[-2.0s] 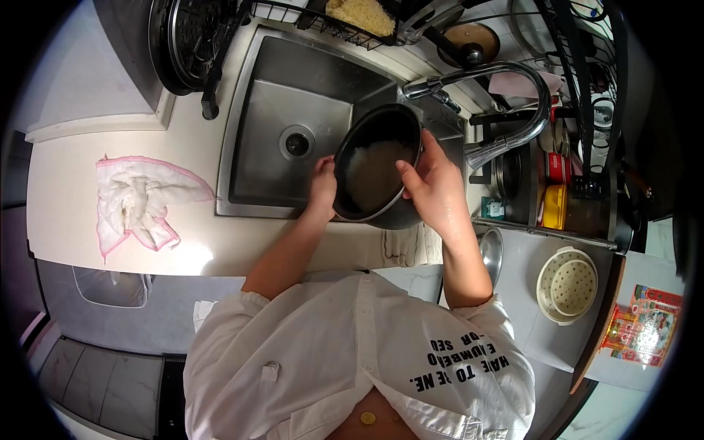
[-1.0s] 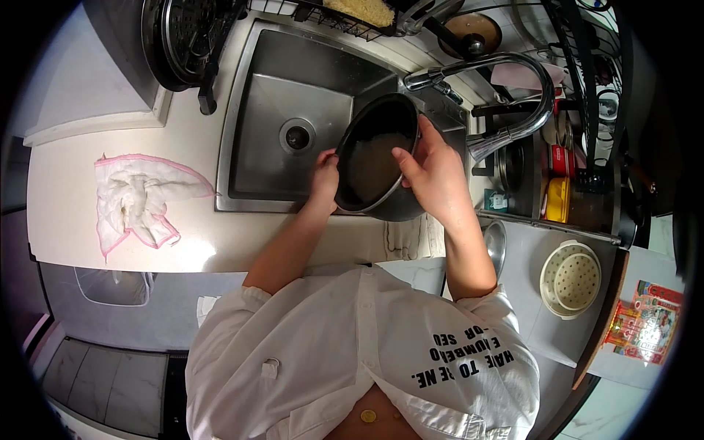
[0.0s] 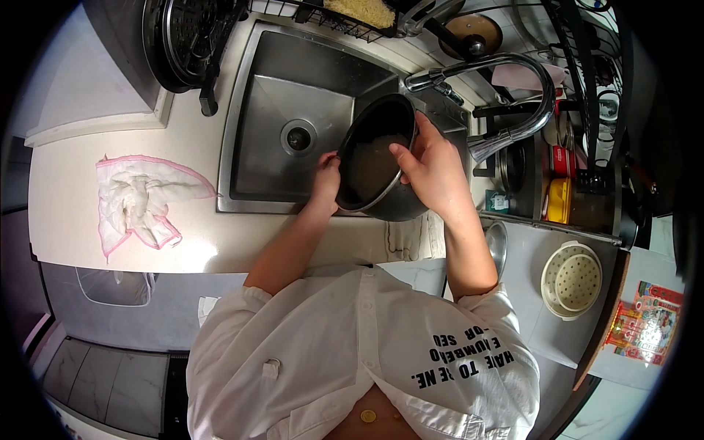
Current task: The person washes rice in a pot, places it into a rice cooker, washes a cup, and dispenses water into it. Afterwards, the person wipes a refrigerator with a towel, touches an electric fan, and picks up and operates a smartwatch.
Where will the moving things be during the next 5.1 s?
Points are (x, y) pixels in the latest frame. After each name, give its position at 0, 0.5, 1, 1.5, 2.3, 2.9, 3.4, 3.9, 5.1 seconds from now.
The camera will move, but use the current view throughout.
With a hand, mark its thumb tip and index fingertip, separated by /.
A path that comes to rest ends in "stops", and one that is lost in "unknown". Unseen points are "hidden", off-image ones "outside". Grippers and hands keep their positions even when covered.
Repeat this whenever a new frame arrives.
black rice cooker inner pot: (381, 156) (380, 157) (380, 156) (380, 156) (378, 156) (378, 156) (377, 156) (378, 156) (445, 179)
left hand: (336, 158)/(340, 153) (337, 158)/(340, 153) (337, 158)/(341, 153) (337, 160)/(342, 154) (338, 159)/(342, 154) (338, 159)/(343, 154) (338, 158)/(343, 155) (339, 158)/(344, 154) (419, 164)/(421, 141)

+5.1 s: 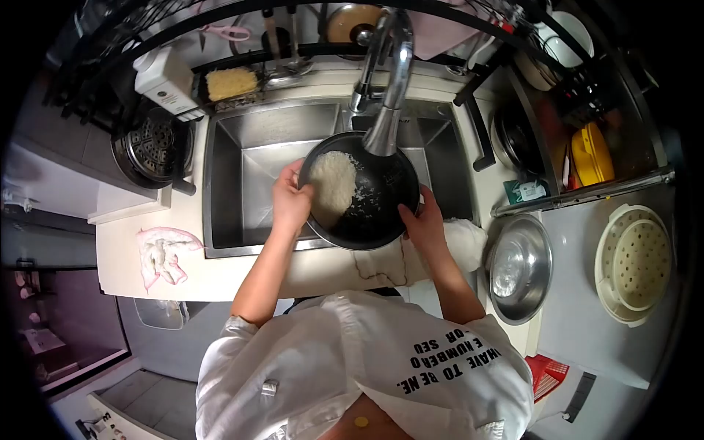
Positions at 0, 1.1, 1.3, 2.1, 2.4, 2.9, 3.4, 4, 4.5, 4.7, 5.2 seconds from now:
black rice cooker inner pot: (359, 190) (368, 192) (352, 190) (301, 187) (320, 182) (362, 185) (368, 191) (372, 194) (385, 210) (370, 198) (366, 186)
left hand: (312, 187)/(309, 164) (354, 230)/(345, 223) (338, 230)/(340, 231) (290, 222)/(289, 214) (304, 217)/(306, 214) (330, 212)/(332, 204) (328, 206)/(333, 204) (332, 214)/(329, 192) (341, 226)/(341, 199) (330, 221)/(324, 184) (329, 209)/(313, 171)
right hand: (402, 207)/(415, 187) (372, 125)/(378, 113) (361, 131)/(375, 122) (331, 128)/(333, 125) (337, 125)/(342, 122) (353, 124)/(359, 123) (399, 150)/(406, 136) (421, 191)/(422, 177) (433, 215)/(433, 199) (419, 210)/(423, 189) (414, 190)/(419, 171)

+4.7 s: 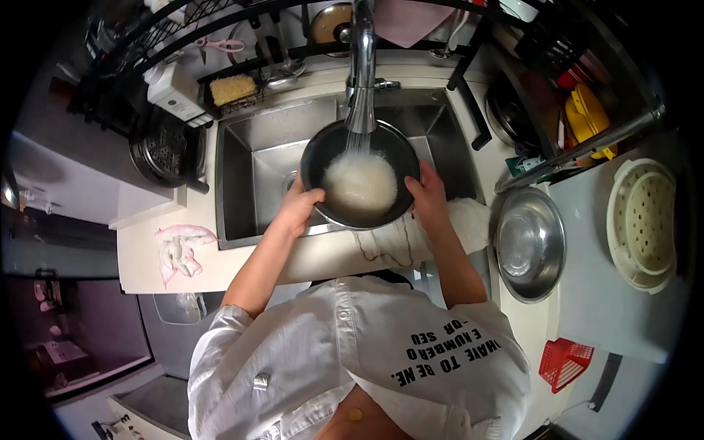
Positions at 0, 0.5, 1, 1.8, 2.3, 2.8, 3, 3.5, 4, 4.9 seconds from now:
black rice cooker inner pot: (361, 174) (359, 166) (364, 165) (368, 164) (369, 163) (365, 165) (360, 162) (363, 162) (334, 170) (294, 198)
white cloth with pink trim: (180, 250) (180, 250) (177, 249) (188, 256) (195, 253) stops
left hand: (324, 197)/(319, 166) (325, 188)/(309, 157) (194, 269)/(187, 268) (214, 230)/(195, 224) (164, 257)/(153, 257) (234, 197)/(216, 184) (333, 193)/(304, 177) (343, 201)/(316, 175) (265, 182)/(293, 169) (243, 200)/(280, 188)
right hand: (408, 181)/(412, 162) (405, 165)/(409, 148) (404, 164)/(406, 147) (406, 164)/(406, 147) (408, 165)/(412, 146) (409, 163)/(411, 145) (411, 150)/(416, 139) (390, 98)/(391, 95) (378, 147)/(373, 137) (309, 168)/(313, 154)

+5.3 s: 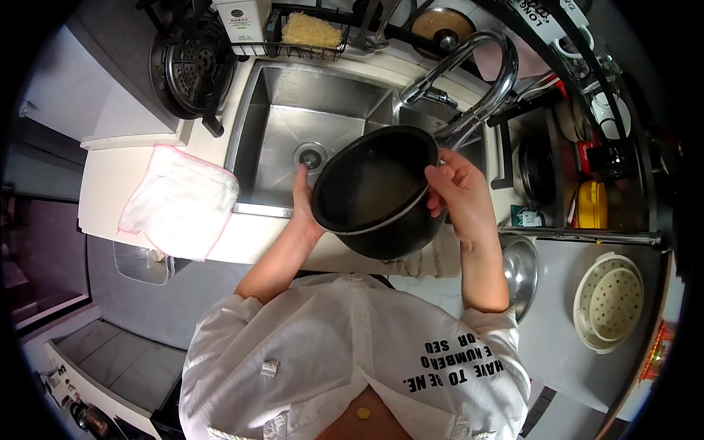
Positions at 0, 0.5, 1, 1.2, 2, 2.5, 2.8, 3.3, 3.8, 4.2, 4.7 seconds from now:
black rice cooker inner pot: (380, 190) (379, 189) (381, 191) (385, 194) (390, 198) (393, 196) (366, 199) (352, 198) (371, 212) (395, 213) (399, 211)
left hand: (305, 167)/(350, 168) (306, 165)/(350, 165) (310, 168)/(354, 169) (315, 170)/(358, 171) (322, 176)/(365, 177) (319, 166)/(362, 171) (291, 154)/(328, 158) (264, 172)/(299, 159) (286, 170)/(323, 168) (322, 175)/(352, 173) (330, 170)/(358, 170)
right hand: (429, 166)/(426, 159) (425, 162)/(424, 152) (427, 165)/(425, 153) (432, 169)/(429, 158) (431, 174)/(428, 162) (448, 183)/(446, 170) (418, 215)/(425, 195) (406, 215)/(416, 184) (418, 229)/(426, 200) (435, 231)/(446, 204) (435, 233)/(447, 206)

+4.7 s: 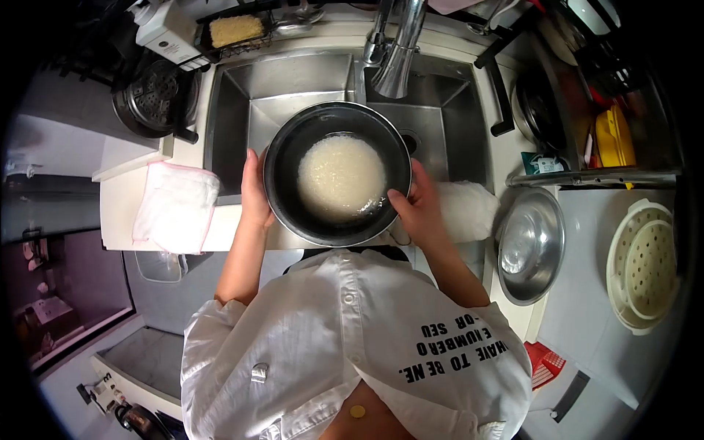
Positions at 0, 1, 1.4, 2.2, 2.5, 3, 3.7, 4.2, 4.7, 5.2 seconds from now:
black rice cooker inner pot: (338, 174) (135, 238) (135, 224) (126, 226) (136, 220) (136, 220) (135, 221) (136, 219) (140, 215) (222, 163)
left hand: (249, 150)/(288, 141) (102, 265)/(113, 240) (134, 272)/(125, 256) (107, 235)/(106, 227) (111, 232)/(111, 222) (112, 243)/(119, 234) (125, 245)/(138, 237) (136, 248)/(139, 242) (143, 253)/(147, 242) (207, 210)/(218, 205)
right hand: (393, 192)/(407, 158) (157, 210)/(154, 186) (135, 177)/(135, 165) (107, 198)/(101, 185) (146, 196)/(155, 178) (146, 195)/(157, 182) (143, 213)/(166, 199) (186, 200)/(202, 194) (239, 202)/(244, 199) (396, 126)/(392, 127)

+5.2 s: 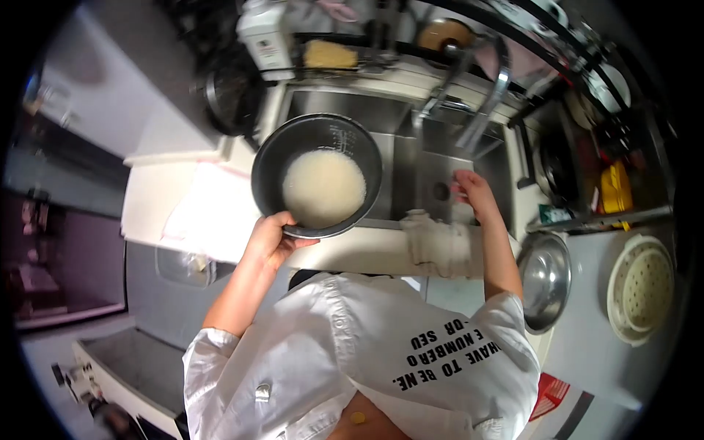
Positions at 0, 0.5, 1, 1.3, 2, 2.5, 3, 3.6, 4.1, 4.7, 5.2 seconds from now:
black rice cooker inner pot: (317, 176) (431, 173) (445, 179) (439, 180) (268, 194) (187, 215) (194, 213) stops
left hand: (294, 217)/(302, 215) (407, 202)/(409, 198) (425, 209)/(420, 198) (415, 212)/(411, 201) (251, 240)/(251, 221) (174, 254)/(178, 235) (151, 241)/(165, 234) (168, 222)/(165, 216) stops
right hand: (458, 173)/(453, 174) (470, 107)/(471, 105) (469, 108)/(469, 105) (472, 122)/(473, 116) (376, 179)/(371, 178) (229, 191)/(233, 189) (222, 199)/(228, 191) (222, 201)/(230, 188) (218, 200)/(226, 190) stops

